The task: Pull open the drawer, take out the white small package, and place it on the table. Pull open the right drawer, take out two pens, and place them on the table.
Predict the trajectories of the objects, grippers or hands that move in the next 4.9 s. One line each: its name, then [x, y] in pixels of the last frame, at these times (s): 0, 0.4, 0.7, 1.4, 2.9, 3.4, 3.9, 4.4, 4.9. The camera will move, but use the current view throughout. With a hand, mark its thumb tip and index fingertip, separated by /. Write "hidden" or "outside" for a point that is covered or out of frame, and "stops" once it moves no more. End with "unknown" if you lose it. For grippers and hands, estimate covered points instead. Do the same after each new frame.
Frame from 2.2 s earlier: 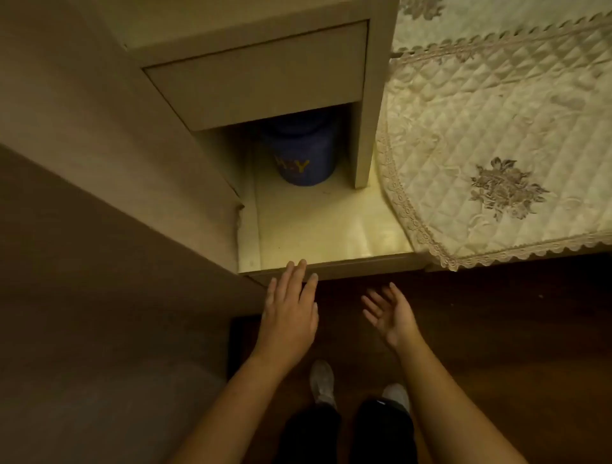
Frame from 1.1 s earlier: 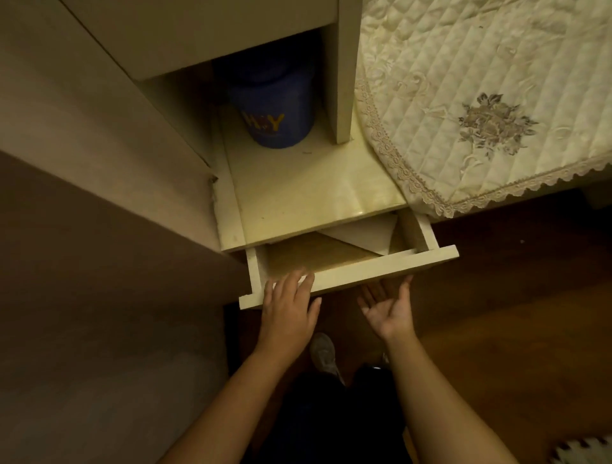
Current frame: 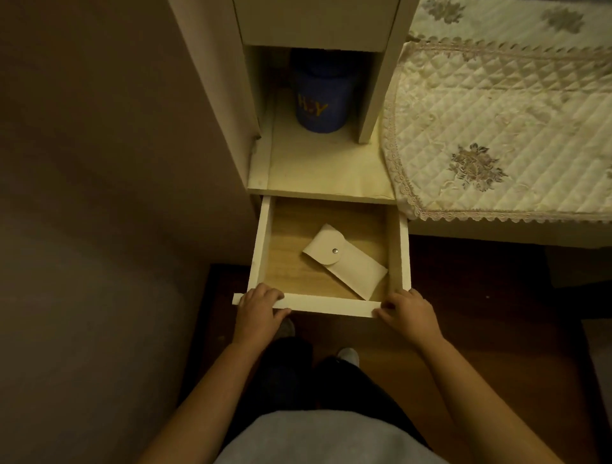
cream wooden drawer: [327, 263] [328, 267] [328, 267] [328, 267] [335, 222] [331, 208] [319, 204] stops
white snap pouch: [345, 261] [345, 261] [340, 260] [335, 262] [458, 198] [470, 188] [488, 167] [448, 143] [442, 149]
left hand: [291, 306]/[282, 291] [294, 305]/[283, 290] [295, 305]/[282, 292] [314, 306]/[294, 291] [347, 223]/[340, 181] [341, 220]/[336, 198] [418, 189]/[397, 168] [418, 183]/[399, 165] [412, 180]/[395, 168]
right hand: [374, 306]/[382, 303] [351, 264]/[364, 237] [341, 284]/[352, 248] [352, 262]/[350, 250] [466, 191]/[478, 184] [479, 181]/[488, 178] [503, 160]/[509, 155] [469, 135]/[470, 130] [486, 156]/[484, 149]

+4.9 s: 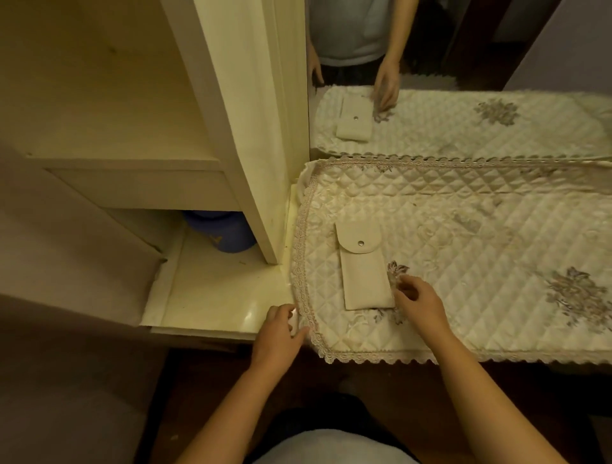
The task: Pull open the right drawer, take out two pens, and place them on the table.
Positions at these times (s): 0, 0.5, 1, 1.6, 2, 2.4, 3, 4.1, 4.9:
left hand: [308, 322]/[295, 303] [344, 350]/[347, 337] [492, 433]/[494, 416] outside outside outside outside outside outside
right hand: [394, 288]/[398, 274] [481, 449]/[489, 436] outside outside outside outside outside outside outside

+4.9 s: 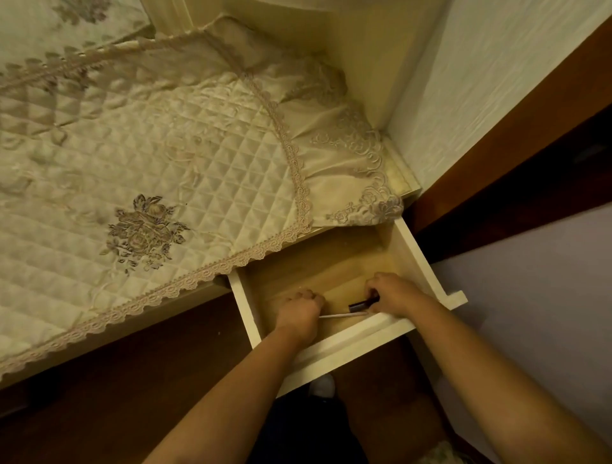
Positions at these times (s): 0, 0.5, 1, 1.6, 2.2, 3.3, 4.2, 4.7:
cream wooden drawer: [339, 292] [339, 292] [339, 292] [339, 292] [339, 292] [324, 284] [313, 236] [323, 239]
thin silver pen: [333, 316] [329, 302] [128, 300] [38, 216] [52, 232] stops
thick black pen: [367, 303] [372, 275] [285, 280] [121, 212] stops
left hand: [313, 311]/[319, 303] [309, 310]/[311, 308] [133, 336]/[135, 337] [35, 235]/[40, 237] [101, 274]/[94, 255] [258, 252]/[259, 243] [253, 246]/[256, 237] [144, 275]/[152, 258]
right hand: [369, 309]/[366, 296] [367, 273]/[367, 265] [275, 271]/[279, 260] [103, 201]/[121, 201] [214, 240]/[234, 228] [326, 314]/[347, 307] [290, 238]/[307, 237] [301, 269]/[315, 250]

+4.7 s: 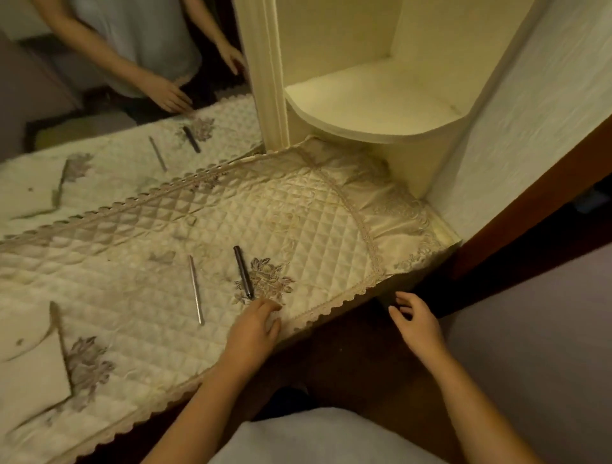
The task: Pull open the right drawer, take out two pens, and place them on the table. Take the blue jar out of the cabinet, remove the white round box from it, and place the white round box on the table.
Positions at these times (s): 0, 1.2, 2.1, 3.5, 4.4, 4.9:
left hand: [279, 316]/[280, 304] outside outside outside outside outside
right hand: [390, 306]/[395, 291] outside outside outside outside outside

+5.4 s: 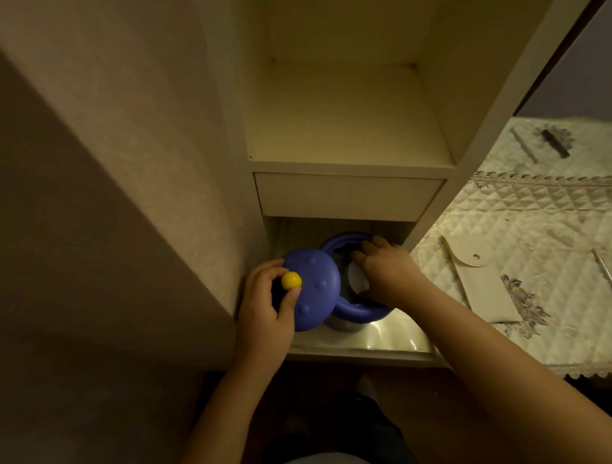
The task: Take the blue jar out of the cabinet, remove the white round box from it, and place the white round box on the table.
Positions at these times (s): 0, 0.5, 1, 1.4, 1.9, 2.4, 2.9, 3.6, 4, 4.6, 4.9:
blue jar: [352, 289] [352, 289] [352, 289] [357, 288] [349, 278] [349, 247] [356, 258] stops
blue lid with yellow knob: [301, 288] [310, 281] [359, 276] [359, 271] [354, 229] [354, 229] [354, 229] hidden hidden hidden hidden
white round compact box: [360, 277] [367, 268] [479, 306] [471, 320] [447, 321] [455, 322] [503, 363] outside [607, 287] [555, 264] [565, 263]
left hand: [302, 284]/[293, 272] [308, 276]/[303, 265] [364, 271]/[361, 258] [373, 283]/[353, 243] [368, 314]/[317, 264] [367, 266]/[319, 229] [373, 322]/[367, 302] outside [556, 291]/[545, 276] [555, 288]/[530, 264] [577, 289]/[535, 258]
right hand: [354, 282]/[347, 245] [362, 275]/[378, 235] [512, 299]/[495, 294] [504, 319]/[486, 307] [485, 322]/[451, 308] [493, 320]/[457, 310] [537, 362]/[506, 352] outside [594, 280]/[600, 266] [558, 282]/[548, 245] [567, 277]/[549, 248]

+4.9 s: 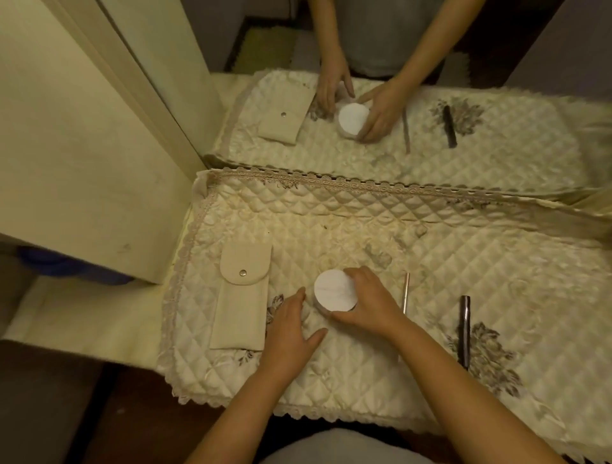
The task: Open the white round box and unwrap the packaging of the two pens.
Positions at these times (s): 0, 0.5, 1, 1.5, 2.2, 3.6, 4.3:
thin silver pen: [404, 304] [404, 304] [404, 304] [404, 304] [404, 304] [404, 304] [434, 327]
white round compact box: [336, 292] [358, 306] [358, 306] [335, 299] [329, 297] stops
left hand: [329, 326]/[303, 283] [373, 331]/[342, 279] [366, 335]/[346, 279] [341, 322]/[324, 273] [333, 323]/[316, 277] [413, 315]/[399, 299] [429, 337]/[441, 336]
right hand: [323, 310]/[339, 270] [355, 332]/[355, 281] [366, 310]/[362, 273] [338, 272]/[348, 273] [352, 253]/[354, 265] [449, 304]/[442, 301] [452, 312]/[450, 311]

